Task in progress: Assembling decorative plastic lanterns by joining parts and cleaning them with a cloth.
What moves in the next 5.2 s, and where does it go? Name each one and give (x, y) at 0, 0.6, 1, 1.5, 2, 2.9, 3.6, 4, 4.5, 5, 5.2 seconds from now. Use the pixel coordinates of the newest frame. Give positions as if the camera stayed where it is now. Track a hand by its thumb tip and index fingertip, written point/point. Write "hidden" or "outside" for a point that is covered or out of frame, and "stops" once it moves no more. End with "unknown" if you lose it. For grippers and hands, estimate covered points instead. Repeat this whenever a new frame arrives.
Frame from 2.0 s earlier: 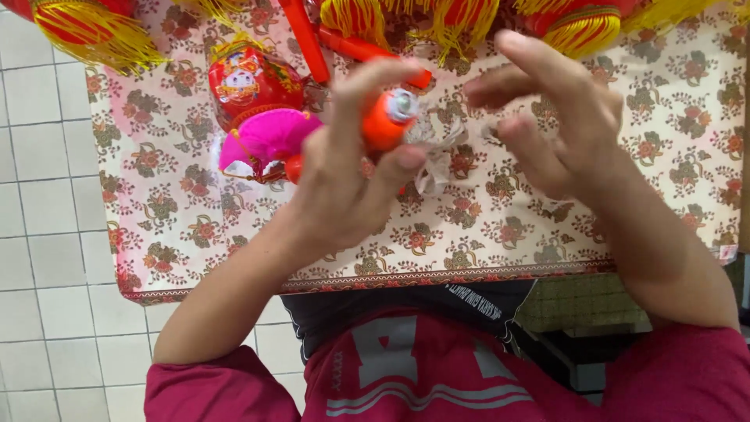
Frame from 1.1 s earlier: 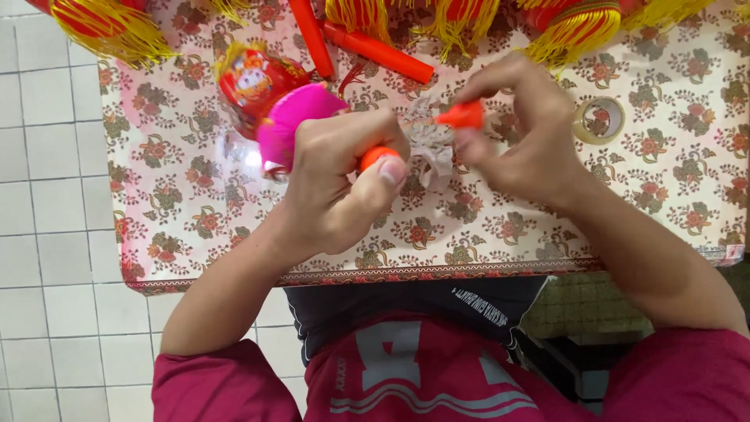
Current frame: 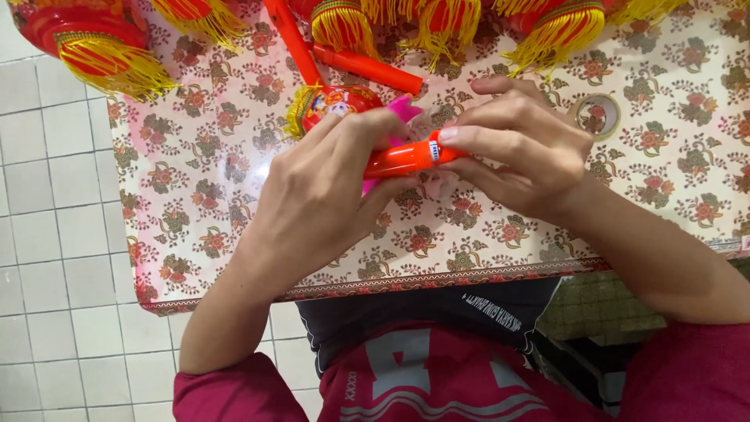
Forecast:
orange-red handle tube: (393, 162) (400, 173) (412, 176) (415, 181) (420, 171) (390, 189) (397, 166) (404, 168) (403, 171) (423, 157) (396, 172)
orange-red handle cap: (449, 145) (438, 166) (447, 177) (462, 172) (469, 169) (455, 188) (473, 163) (478, 162) (475, 171) (491, 150) (481, 173)
left hand: (420, 177)/(395, 130) (421, 181)/(410, 157) (413, 182)/(418, 160) (411, 202)/(426, 158) (422, 182)/(423, 172) (392, 149)/(360, 191) (430, 186)/(403, 144) (429, 183)/(416, 145) (430, 186)/(413, 146) (406, 173)/(412, 142) (407, 198)/(399, 125)
right hand: (440, 163)/(449, 138) (439, 183)/(433, 163) (438, 197)/(439, 158) (451, 192)/(458, 159) (451, 186)/(454, 148) (445, 194)/(438, 194) (458, 182)/(468, 146) (462, 182)/(465, 143) (457, 186)/(458, 150) (483, 169)/(472, 137) (465, 185)/(460, 153)

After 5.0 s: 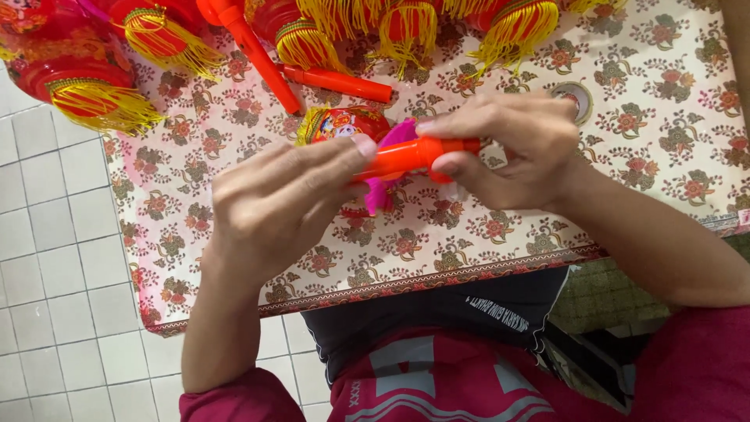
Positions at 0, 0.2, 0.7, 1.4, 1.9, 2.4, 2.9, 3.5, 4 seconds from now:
orange-red handle tube: (381, 163) (358, 180) (377, 158) (370, 156) (368, 148) (366, 150) (376, 151) (384, 156) (372, 155)
orange-red handle cap: (448, 150) (441, 174) (452, 152) (455, 145) (456, 136) (458, 131) (459, 135) (465, 130) (435, 145)
left hand: (366, 181)/(365, 151) (369, 204)/(355, 135) (377, 172)/(363, 145) (371, 163)/(356, 141) (335, 165)/(343, 121) (348, 149)/(345, 156) (357, 164)/(360, 137) (372, 163)/(355, 158) (377, 174)/(353, 147)
right hand: (440, 169)/(429, 139) (426, 186)/(419, 156) (432, 169)/(430, 134) (439, 161)/(432, 122) (436, 158)/(437, 120) (452, 140)/(441, 104) (443, 153)/(438, 116) (455, 153)/(442, 115) (424, 168)/(414, 153)

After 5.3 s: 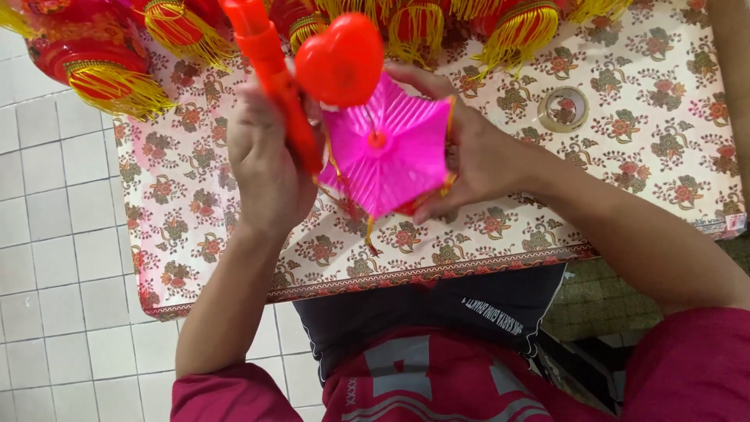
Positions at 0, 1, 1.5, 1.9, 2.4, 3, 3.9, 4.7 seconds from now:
red lantern with pink roof: (387, 152) (422, 103) (420, 102) (419, 101) (426, 99) (422, 126) (387, 207) (387, 207)
orange-red handle tube: (287, 108) (278, 80) (277, 81) (278, 85) (276, 84) (281, 90) (369, 132) (385, 150)
orange-red handle cap: (252, 29) (266, 26) (267, 31) (270, 36) (267, 43) (314, 53) (406, 123) (424, 145)
left hand: (244, 93)/(301, 92) (276, 87)/(307, 61) (275, 89)/(310, 77) (277, 94)/(311, 88) (277, 88)/(311, 79) (315, 91)/(268, 30) (384, 127)/(371, 118) (396, 147)/(391, 129)
right hand: (419, 220)/(393, 81) (470, 124)/(454, 41) (460, 126)/(446, 42) (460, 128)/(447, 43) (447, 135)/(438, 36) (423, 187)/(420, 81) (440, 135)/(432, 80) (409, 169)/(418, 128)

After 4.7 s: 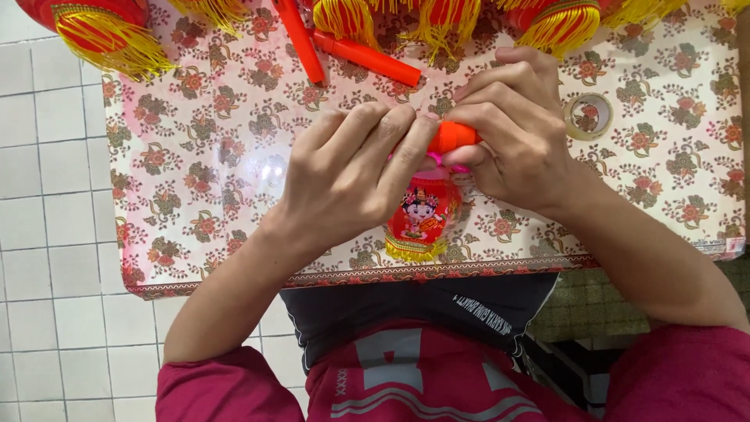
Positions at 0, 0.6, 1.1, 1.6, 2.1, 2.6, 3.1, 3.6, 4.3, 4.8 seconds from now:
orange-red handle tube: (416, 137) (409, 125) (411, 125) (401, 139) (408, 128) (403, 140) (406, 124) (405, 135) (408, 125) (417, 117)
orange-red handle cap: (457, 136) (473, 121) (474, 124) (465, 133) (482, 122) (481, 125) (485, 117) (486, 119) (481, 117) (491, 111)
left hand: (431, 136)/(428, 115) (432, 138)/(406, 106) (418, 134)/(396, 113) (423, 164)/(380, 132) (423, 136)/(396, 114) (430, 168)/(395, 122) (420, 144)/(390, 114) (410, 142)/(396, 115) (398, 129)/(388, 113) (419, 133)/(399, 102)
right hand: (441, 161)/(450, 118) (461, 145)/(469, 110) (468, 149)/(469, 106) (454, 148)/(457, 112) (476, 151)/(475, 101) (479, 148)/(473, 104) (477, 142)/(473, 94) (478, 142)/(475, 99) (477, 137)/(471, 93) (486, 131)/(479, 84)

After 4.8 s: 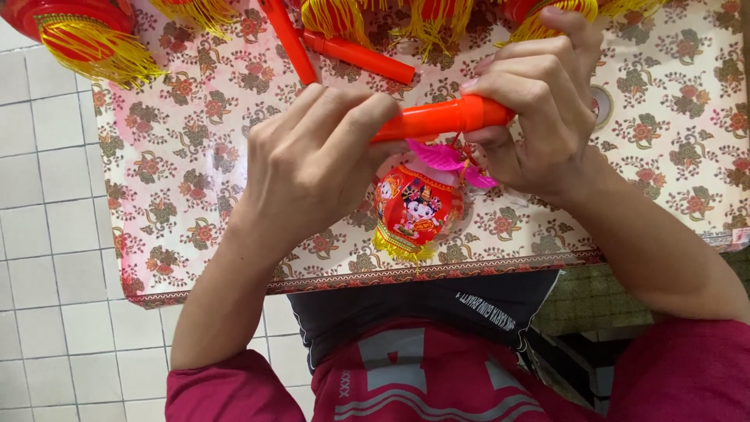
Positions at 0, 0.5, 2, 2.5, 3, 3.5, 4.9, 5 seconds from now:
orange-red handle tube: (408, 122) (391, 126) (412, 161) (414, 159) (401, 157) (398, 155) (396, 132) (393, 124)
orange-red handle cap: (484, 113) (470, 114) (421, 146) (436, 136) (432, 139) (430, 142) (404, 108) (401, 103)
blue and white battery: hidden hidden (442, 167) (453, 167) (598, 104) (600, 99) (587, 104) (587, 104)
blue and white battery: hidden hidden hidden hidden hidden hidden (541, 111) (614, 86)
left hand: (410, 139)/(388, 108) (397, 148)/(385, 109) (431, 165)/(434, 136) (419, 144)/(427, 127) (400, 153)/(424, 121) (399, 152)/(421, 123) (360, 85)/(391, 81) (352, 98)/(389, 84)
right hand: (480, 134)/(472, 84) (464, 116)/(457, 86) (433, 184)/(447, 132) (449, 175)/(459, 154) (611, 117)/(646, 92) (586, 127)/(596, 117) (564, 120)/(580, 108) (629, 102)/(646, 93)

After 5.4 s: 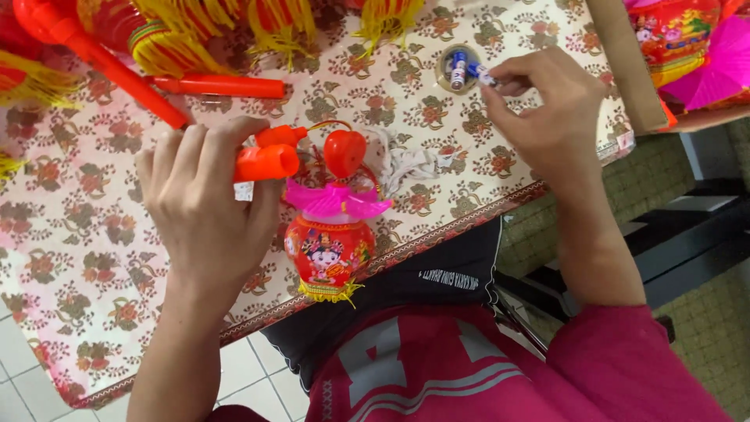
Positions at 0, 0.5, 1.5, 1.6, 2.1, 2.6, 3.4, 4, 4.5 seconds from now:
orange-red handle tube: (258, 164) (259, 159) (226, 171) (227, 167) (239, 153) (217, 160) (218, 162) (225, 170) (257, 160)
orange-red handle cap: (281, 136) (286, 139) (306, 112) (320, 120) (318, 140) (309, 137) (313, 140) (335, 136) (328, 114)
blue and white battery: (482, 75) (457, 67) hidden hidden (441, 82) stops
left hand: (259, 157)/(260, 129) (266, 160)/(268, 129) (188, 188)/(226, 142) (190, 172)/(223, 142) (255, 149)/(235, 98) (259, 161)/(237, 112) (267, 171)/(249, 133) (287, 177)/(230, 135) (282, 165)/(245, 106)
right hand: (483, 81)/(492, 74) (453, 78)/(455, 59) (319, 125)/(327, 96) (331, 137)/(339, 108) (324, 152)/(322, 142) (321, 145)/(315, 133) (312, 153)/(307, 134) (337, 163)/(332, 118) (318, 130)/(319, 101)

